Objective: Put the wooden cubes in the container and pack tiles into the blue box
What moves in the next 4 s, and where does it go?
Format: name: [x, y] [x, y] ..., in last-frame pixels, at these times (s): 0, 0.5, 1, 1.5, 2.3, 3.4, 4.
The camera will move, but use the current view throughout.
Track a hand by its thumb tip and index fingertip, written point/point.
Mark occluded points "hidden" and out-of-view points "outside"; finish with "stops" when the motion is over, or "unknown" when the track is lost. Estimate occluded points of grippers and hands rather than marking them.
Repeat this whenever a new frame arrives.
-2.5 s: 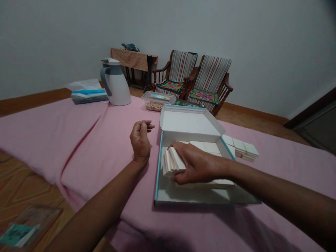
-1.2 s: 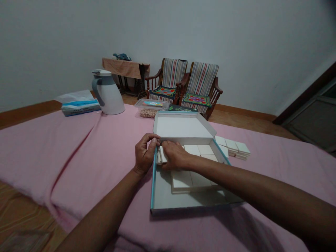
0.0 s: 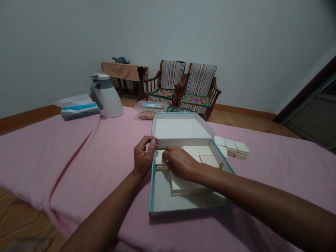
stack of pale wooden tiles: [243, 149] [243, 149] [243, 149] [243, 149] [239, 148] [163, 166] [163, 172]
left hand: [155, 141]/[157, 142] [155, 141]/[157, 142] [156, 141]/[157, 142] [149, 139]/[152, 139] [148, 138]/[150, 138] stops
right hand: [171, 160]/[167, 163] [165, 182]/[166, 184] [170, 172]/[167, 174] [245, 146]/[239, 134] [240, 157]/[235, 148] [164, 184]/[163, 163] [165, 186]/[162, 168]

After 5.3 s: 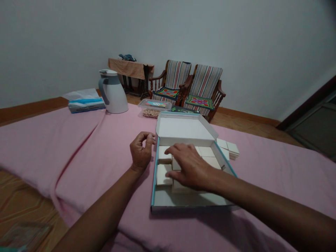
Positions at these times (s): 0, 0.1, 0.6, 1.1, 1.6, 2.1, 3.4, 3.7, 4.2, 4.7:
stack of pale wooden tiles: [164, 174] [164, 175] [163, 174] [163, 174] [163, 171] hidden [164, 166] stops
stack of pale wooden tiles: [233, 150] [233, 150] [233, 150] [233, 150] [233, 150] [233, 150] [228, 147] [228, 147] [227, 147] [241, 149]
right hand: [168, 174]/[167, 157] [176, 161]/[173, 162] [174, 200]/[170, 200] [174, 206]/[172, 210] [177, 188]/[170, 195] unknown

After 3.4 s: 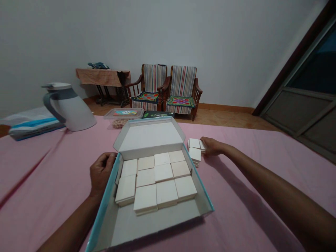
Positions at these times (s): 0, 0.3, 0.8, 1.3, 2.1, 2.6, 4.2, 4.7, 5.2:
stack of pale wooden tiles: [203, 146] [202, 146] [202, 147] [212, 148] [120, 215] [121, 216] [111, 230] [116, 228] [116, 226]
right hand: [206, 156]/[201, 145] [206, 157]/[201, 146] [205, 156]/[201, 147] [213, 155]/[213, 147] [112, 250]/[118, 211] [113, 248]/[118, 209] [107, 240]/outside [117, 226]/[133, 246] [131, 219]/[158, 246]

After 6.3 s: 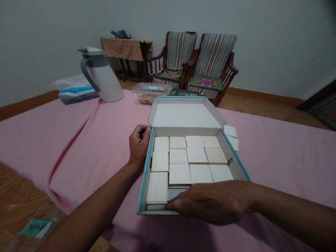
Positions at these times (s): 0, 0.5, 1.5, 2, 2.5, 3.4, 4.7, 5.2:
blue cardboard box with lid: [191, 155] [191, 155] [188, 156] [189, 155] [182, 157] [185, 155] [189, 156] [189, 155]
stack of pale wooden tiles: [158, 188] [163, 197] stops
stack of pale wooden tiles: [234, 143] [234, 143] [234, 143] [234, 143] [233, 142] [227, 144] [230, 146] [245, 130]
right hand: [175, 204]/[187, 230] [216, 168]/[202, 180] [228, 165]/[221, 163] [228, 165]/[223, 165] [239, 146]/[243, 145] [225, 151]/[229, 148] [224, 154]/[229, 146] [237, 140]/[243, 131]

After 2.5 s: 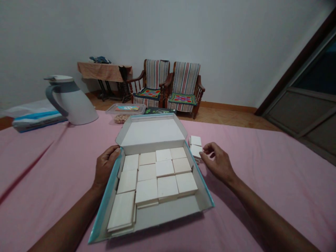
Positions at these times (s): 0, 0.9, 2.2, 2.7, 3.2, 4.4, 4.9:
blue cardboard box with lid: [152, 174] [154, 172] [157, 171] [158, 171] [156, 174] [153, 166] [154, 168]
stack of pale wooden tiles: [196, 152] [197, 154] [198, 155] [199, 141] [181, 162] [172, 179] [180, 165]
left hand: [121, 150]/[122, 150] [121, 151]/[124, 152] [121, 150]/[124, 153] [120, 151]/[124, 153] [121, 152]/[122, 154] [118, 153]/[117, 161] [118, 153]/[117, 162]
right hand: [200, 154]/[203, 153] [195, 161]/[199, 157] [194, 164]/[198, 155] [194, 150]/[199, 141] [178, 172]/[178, 158] [173, 191]/[169, 174] [176, 175]/[173, 157]

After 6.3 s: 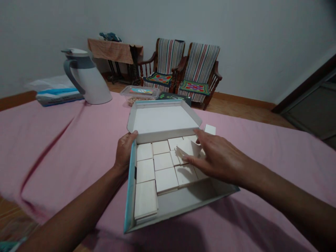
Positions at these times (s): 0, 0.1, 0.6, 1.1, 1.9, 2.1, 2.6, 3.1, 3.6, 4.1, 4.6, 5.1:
stack of pale wooden tiles: [189, 150] [188, 151] [190, 151] [195, 147] [190, 179] [180, 192] [184, 196] [159, 140] [162, 145] [150, 142] [149, 142] [156, 142]
left hand: [139, 134]/[140, 138] [139, 134]/[140, 139] [139, 133]/[140, 138] [175, 155]/[178, 136] [187, 196]/[183, 180] [179, 212]/[172, 201] [183, 213]/[173, 207] [159, 148]/[151, 144] [161, 155]/[158, 142] [148, 152]/[146, 140] [150, 152]/[142, 143] [154, 151]/[144, 146]
right hand: [186, 156]/[191, 139] [182, 156]/[189, 139] [193, 154]/[194, 146] [197, 158]/[193, 137] [232, 166]/[229, 138] [248, 162]/[244, 147] [240, 168]/[234, 156] [233, 168]/[228, 161] [225, 170]/[219, 165] [225, 170]/[218, 166] [223, 172]/[216, 168] unknown

